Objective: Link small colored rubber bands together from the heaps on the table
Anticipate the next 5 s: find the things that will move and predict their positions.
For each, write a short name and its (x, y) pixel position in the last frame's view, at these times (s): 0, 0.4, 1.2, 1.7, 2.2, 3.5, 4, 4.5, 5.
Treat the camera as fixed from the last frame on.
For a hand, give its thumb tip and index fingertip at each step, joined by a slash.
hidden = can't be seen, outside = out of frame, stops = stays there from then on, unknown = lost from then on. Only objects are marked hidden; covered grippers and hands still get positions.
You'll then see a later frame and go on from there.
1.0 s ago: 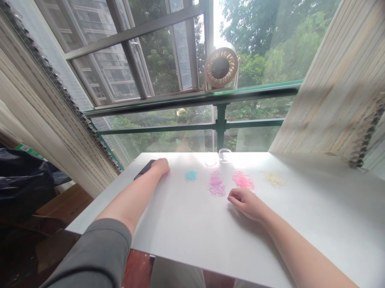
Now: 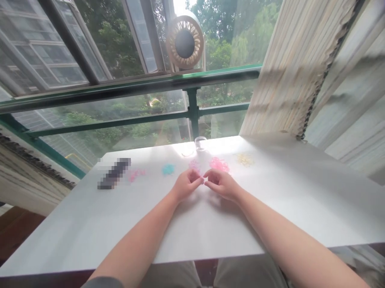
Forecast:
small rubber band chain: (205, 180) (203, 183) (203, 185) (203, 186) (205, 185) (204, 191) (204, 192) (205, 188) (202, 186)
left hand: (204, 180)/(199, 181) (203, 183)/(192, 184) (204, 185)/(197, 184) (202, 184)/(202, 182) (203, 187)/(202, 187) (202, 192)/(200, 192) (201, 193)/(199, 194) (199, 191)/(197, 192) (200, 189)/(196, 191)
right hand: (206, 184)/(205, 180) (203, 186)/(203, 187) (204, 187)/(205, 187) (207, 187)/(206, 188) (209, 186)/(209, 187) (209, 192)/(210, 191) (209, 193)/(210, 191) (210, 191)/(212, 189) (206, 190)/(202, 183)

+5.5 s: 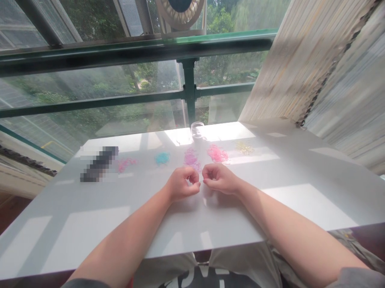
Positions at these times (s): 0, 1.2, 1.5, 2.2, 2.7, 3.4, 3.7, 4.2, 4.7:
left hand: (197, 184)/(195, 185) (191, 181)/(190, 183) (174, 170)/(173, 171) (159, 159)/(158, 159) (156, 159)/(162, 156) (155, 159)/(161, 157) (156, 158)/(161, 155) stops

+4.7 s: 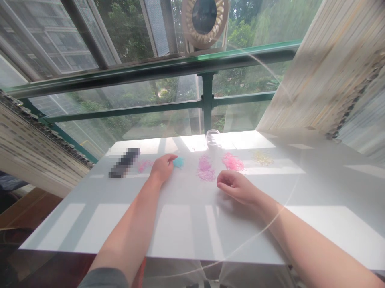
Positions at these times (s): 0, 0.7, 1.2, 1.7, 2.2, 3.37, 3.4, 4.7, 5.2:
pink rubber band: hidden hidden hidden hidden hidden (139, 173) (139, 173) (139, 171) (214, 175)
left hand: (170, 163)/(177, 158) (168, 163)/(174, 157) (167, 164)/(173, 157) (168, 164)/(172, 155) (164, 161)/(167, 153) (140, 173)/(139, 173) (140, 173)/(139, 173) (140, 171)/(140, 170) (213, 177)/(216, 179)
right hand: (221, 186)/(222, 189) (220, 186)/(222, 189) (220, 185)/(222, 188) (221, 187)/(222, 189) (221, 186)/(222, 188) (217, 187)/(220, 191) (217, 187)/(220, 191) (217, 186)/(220, 189) (217, 183)/(219, 181)

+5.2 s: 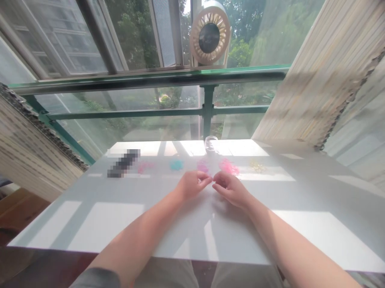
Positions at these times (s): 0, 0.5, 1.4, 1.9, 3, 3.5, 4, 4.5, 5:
small rubber band chain: (213, 182) (211, 186) (213, 189) (212, 187) (212, 189) (211, 190) (211, 188) (211, 185) (211, 188)
left hand: (210, 180)/(213, 183) (208, 187)/(209, 192) (211, 191)/(212, 188) (210, 188)/(210, 185) stops
right hand: (214, 186)/(216, 185) (213, 188)/(211, 188) (216, 189)/(215, 189) (216, 190)/(216, 190) (212, 192)/(215, 195) (213, 192)/(214, 196) (214, 189)/(213, 191) (214, 193)/(212, 186) (213, 189)/(213, 194)

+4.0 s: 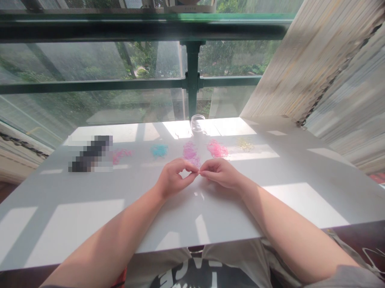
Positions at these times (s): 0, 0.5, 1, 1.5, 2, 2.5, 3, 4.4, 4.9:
right hand: (202, 174)/(201, 176) (202, 178)/(200, 171) (201, 174)/(201, 180) (200, 178)/(202, 176) (201, 176)/(202, 175) (204, 173)/(201, 175) (205, 171)/(204, 174) (238, 145)/(236, 145) (254, 145)/(250, 147)

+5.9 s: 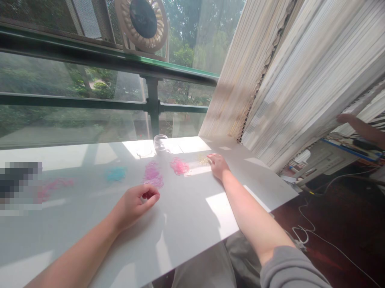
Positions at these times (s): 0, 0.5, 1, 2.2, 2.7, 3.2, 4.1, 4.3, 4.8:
yellow rubber band: hidden (210, 158) (211, 158) hidden hidden (204, 164) (156, 190) stops
pink rubber band: hidden hidden hidden hidden hidden (43, 205) (154, 188) (154, 190) (156, 191)
left hand: (158, 195)/(157, 201) (158, 195)/(158, 201) (158, 196)/(157, 202) (124, 206)/(124, 209) (44, 214)/(34, 215) (41, 206)/(45, 210) (154, 188)/(152, 191) (155, 189)/(153, 193) (156, 192)/(156, 190)

